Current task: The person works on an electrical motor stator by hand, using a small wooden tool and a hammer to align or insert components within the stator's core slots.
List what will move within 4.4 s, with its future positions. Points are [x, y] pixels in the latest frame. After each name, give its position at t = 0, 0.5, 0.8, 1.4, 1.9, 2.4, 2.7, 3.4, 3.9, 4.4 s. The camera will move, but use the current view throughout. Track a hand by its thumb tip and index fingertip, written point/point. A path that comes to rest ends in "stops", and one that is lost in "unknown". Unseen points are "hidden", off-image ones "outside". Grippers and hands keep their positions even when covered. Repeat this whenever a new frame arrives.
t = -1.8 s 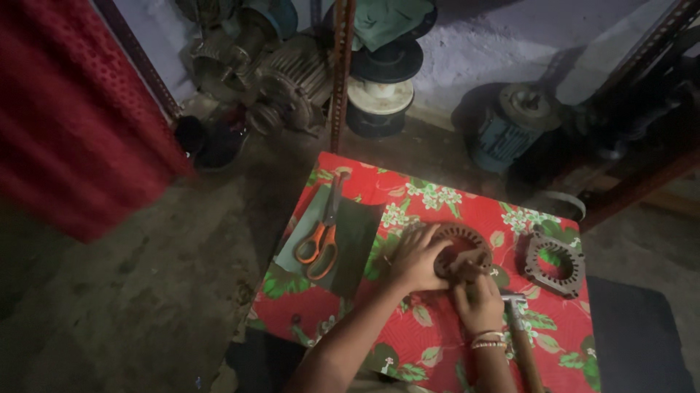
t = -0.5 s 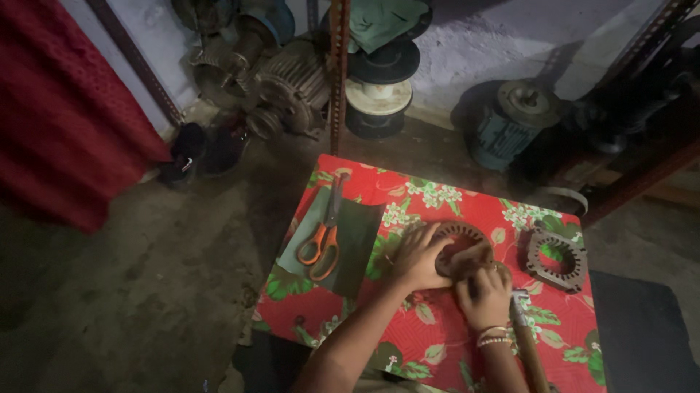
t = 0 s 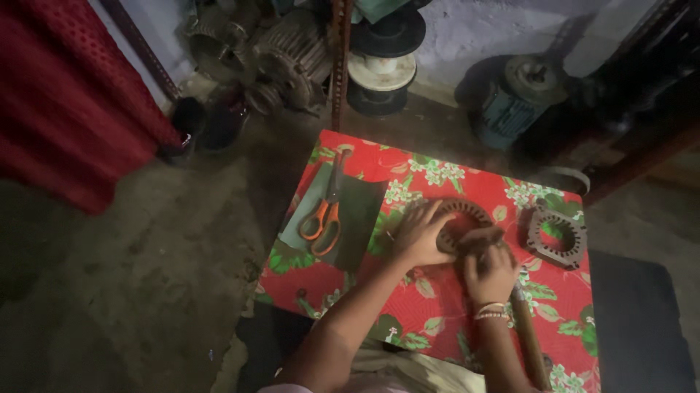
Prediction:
right hand: [468, 255]/[480, 251] [469, 260]/[476, 250] [458, 264]/[467, 248] [465, 256]/[471, 251] [460, 259]/[469, 249] [460, 256]/[470, 245] [462, 257]/[471, 250] [476, 243]/[484, 239] [471, 251]/[478, 248] [467, 255]/[472, 250]

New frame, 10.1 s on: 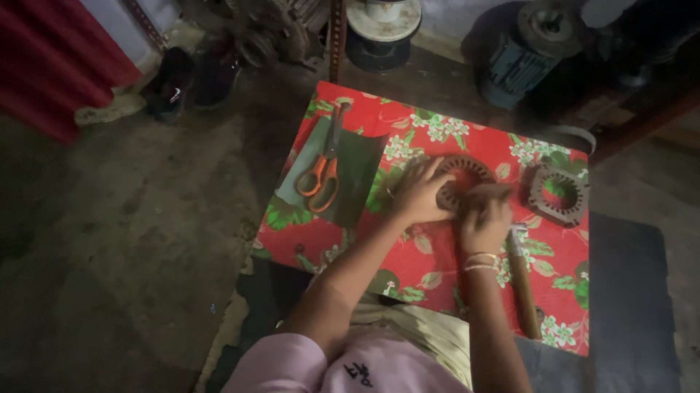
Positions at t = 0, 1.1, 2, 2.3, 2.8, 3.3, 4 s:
small brown wooden tool: [489, 193] [472, 194] [473, 201] [501, 206] [518, 201] [480, 197] [480, 193]
right hand: [474, 207]/[478, 200] [455, 215]/[465, 211] [463, 211]/[465, 204] [494, 211]/[497, 202] [537, 211]/[537, 207] [468, 206]/[472, 202] [467, 205]/[468, 198]

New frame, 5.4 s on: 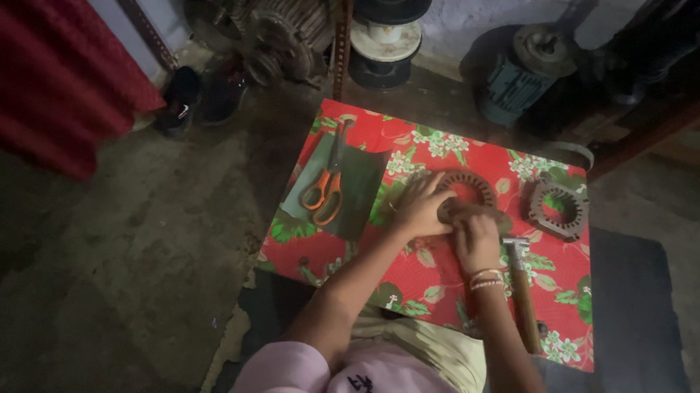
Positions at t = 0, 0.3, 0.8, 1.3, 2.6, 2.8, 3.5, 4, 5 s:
small brown wooden tool: [476, 214] [474, 214] [476, 212] [476, 212] [473, 208] [487, 203] [479, 209] [477, 216] [483, 213]

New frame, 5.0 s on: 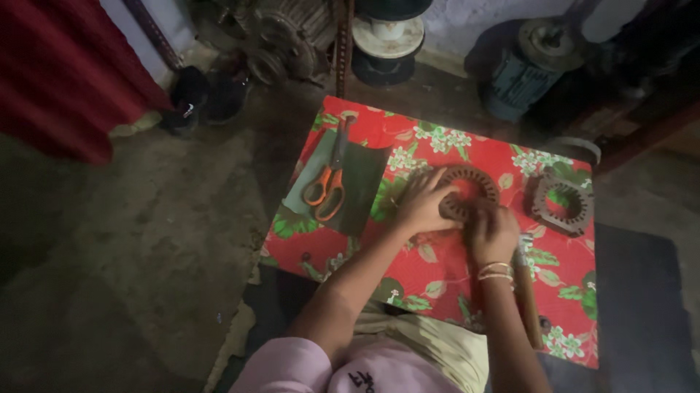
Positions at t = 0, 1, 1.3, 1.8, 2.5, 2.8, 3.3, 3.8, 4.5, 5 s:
small brown wooden tool: [489, 207] [483, 206] [485, 209] [487, 206] [490, 207] [489, 206] [494, 202] [488, 202] [475, 203] [475, 204]

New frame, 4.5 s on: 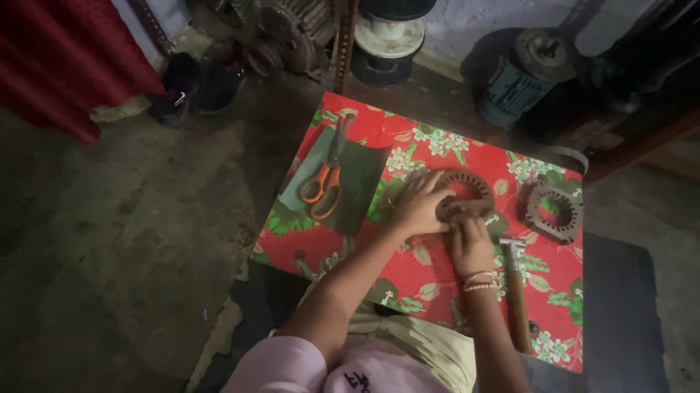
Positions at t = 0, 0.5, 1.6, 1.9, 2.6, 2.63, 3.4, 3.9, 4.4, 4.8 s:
small brown wooden tool: [469, 207] [469, 209] [474, 211] [468, 211] [476, 211] [469, 210] [469, 210] [468, 209] [466, 207] [486, 207]
left hand: [449, 229]/[453, 192] [450, 229]/[452, 192] [452, 227]/[454, 192] [445, 229]/[452, 193] [454, 228]/[451, 170] [452, 228]/[452, 170] [452, 226]/[452, 173] stops

